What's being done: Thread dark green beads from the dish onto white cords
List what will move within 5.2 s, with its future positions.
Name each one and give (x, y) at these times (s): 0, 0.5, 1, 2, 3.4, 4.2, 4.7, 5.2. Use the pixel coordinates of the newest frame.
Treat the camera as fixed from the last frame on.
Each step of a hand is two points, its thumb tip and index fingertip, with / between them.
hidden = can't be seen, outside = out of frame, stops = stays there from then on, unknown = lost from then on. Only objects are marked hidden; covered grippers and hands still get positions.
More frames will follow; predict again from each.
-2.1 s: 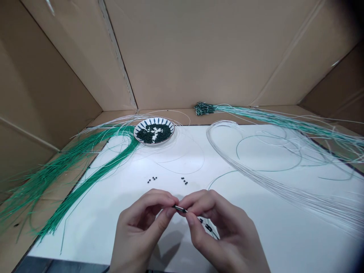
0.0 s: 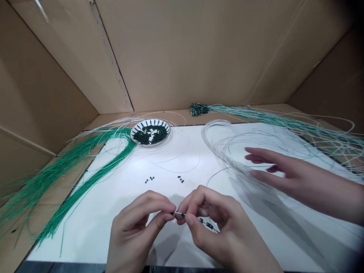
white and green cord pair strung with beads: (202, 221) (204, 223) (205, 227) (205, 226) (183, 241) (199, 224) (204, 245) hidden
left hand: (173, 209)/(175, 215) (175, 211)/(174, 219) (175, 215)/(175, 220) (176, 215)/(180, 223) (173, 231)/(180, 245) (174, 209)/(172, 215) (178, 230)/(177, 235) unknown
right hand: (185, 221)/(189, 224) (186, 225)/(188, 227) (187, 230)/(192, 230) (185, 231)/(190, 229) (182, 253)/(172, 251) (187, 223)/(184, 224) (183, 237)/(175, 242) unknown

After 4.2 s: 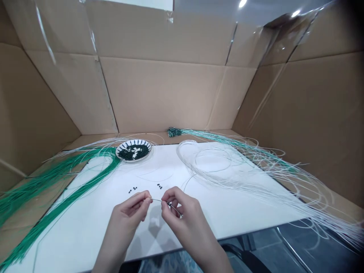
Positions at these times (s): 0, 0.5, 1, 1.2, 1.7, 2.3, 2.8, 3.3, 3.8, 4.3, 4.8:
white and green cord pair strung with beads: (171, 206) (172, 210) (180, 227) (180, 231) (179, 234) (180, 235) (181, 234) (181, 231) (180, 228) (171, 218) (172, 217)
left hand: (154, 198)/(153, 205) (156, 203)/(156, 210) (158, 220)/(155, 221) (156, 221)/(156, 223) (155, 223)/(156, 225) (154, 223)/(157, 226) (154, 223)/(159, 226) (154, 223)/(159, 227) (159, 223)/(162, 225) (159, 210)/(160, 213) (159, 211)/(158, 212)
right hand: (163, 206)/(161, 207) (159, 209)/(154, 212) (161, 224)/(167, 231) (164, 224)/(168, 235) (165, 229)/(164, 240) (166, 228)/(164, 240) (165, 228)/(164, 239) (165, 225)/(164, 235) (161, 222)/(161, 231) (156, 211)/(157, 212) (156, 212)/(157, 216)

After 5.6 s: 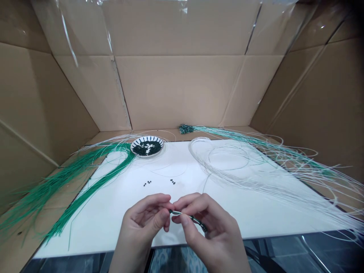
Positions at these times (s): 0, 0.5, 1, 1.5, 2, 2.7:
dark green bead: (171, 212) (171, 213) (173, 215) (173, 216) (175, 217) (180, 211)
left hand: (176, 207)/(167, 198) (178, 209)/(168, 201) (179, 210)/(171, 203) (177, 212)/(171, 206) (179, 212)/(175, 209) (179, 207)/(179, 220)
right hand: (177, 219)/(183, 222) (182, 219)/(182, 226) (183, 221)/(181, 227) (183, 221)/(183, 226) (184, 222)/(187, 226) (181, 212)/(178, 214)

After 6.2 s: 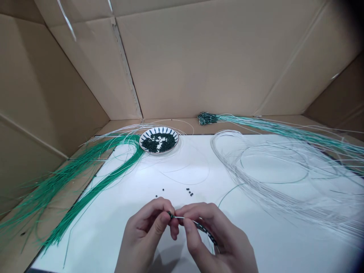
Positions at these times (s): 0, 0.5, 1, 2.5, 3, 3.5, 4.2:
white and green cord pair strung with beads: hidden (203, 229) (203, 223) (208, 229) (206, 224) (183, 219) (211, 236)
dark green bead: (170, 215) (175, 218) (176, 217) (180, 220) (182, 216) stops
left hand: (172, 209)/(173, 220) (178, 211)/(176, 226) (178, 205)/(177, 230) (182, 212)/(183, 232) (183, 210)/(182, 224) (178, 214)/(182, 226) (181, 211)/(182, 228)

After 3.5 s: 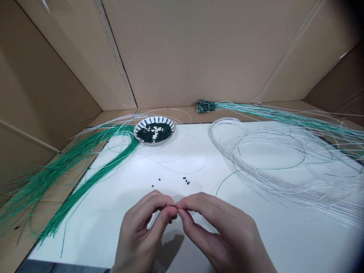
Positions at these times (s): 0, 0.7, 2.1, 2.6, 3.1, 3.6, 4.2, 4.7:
white and green cord pair strung with beads: (177, 208) (206, 224) (207, 245) (204, 243) (197, 229) (199, 221) (204, 215) (204, 221)
left hand: (172, 204)/(177, 215) (174, 201)/(177, 216) (178, 209)/(177, 225) (179, 202)/(177, 219) (176, 197)/(174, 213) (179, 195)/(177, 218) (176, 194)/(175, 219) (180, 194)/(176, 215)
right hand: (184, 212)/(178, 212) (186, 207)/(176, 204) (187, 222)/(179, 240) (186, 218)/(175, 237) (180, 210)/(170, 222) (193, 210)/(195, 205) (187, 207)/(182, 199) (190, 210)/(186, 219)

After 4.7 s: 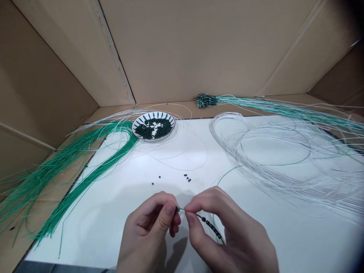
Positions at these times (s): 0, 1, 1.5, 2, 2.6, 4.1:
white and green cord pair strung with beads: (208, 223) (209, 229) (210, 229) (209, 228) (209, 234) (218, 220)
dark green bead: (177, 209) (178, 213) (179, 215) (180, 216) (180, 218) (184, 208)
left hand: (182, 195)/(177, 216) (182, 201)/(179, 221) (178, 203)/(179, 220) (177, 207)/(179, 223) (179, 207)/(182, 223) (181, 208)/(182, 213)
right hand: (193, 211)/(189, 221) (193, 214)/(186, 226) (192, 214)/(185, 226) (191, 211)/(185, 226) (189, 217)/(185, 229) (186, 212)/(185, 213)

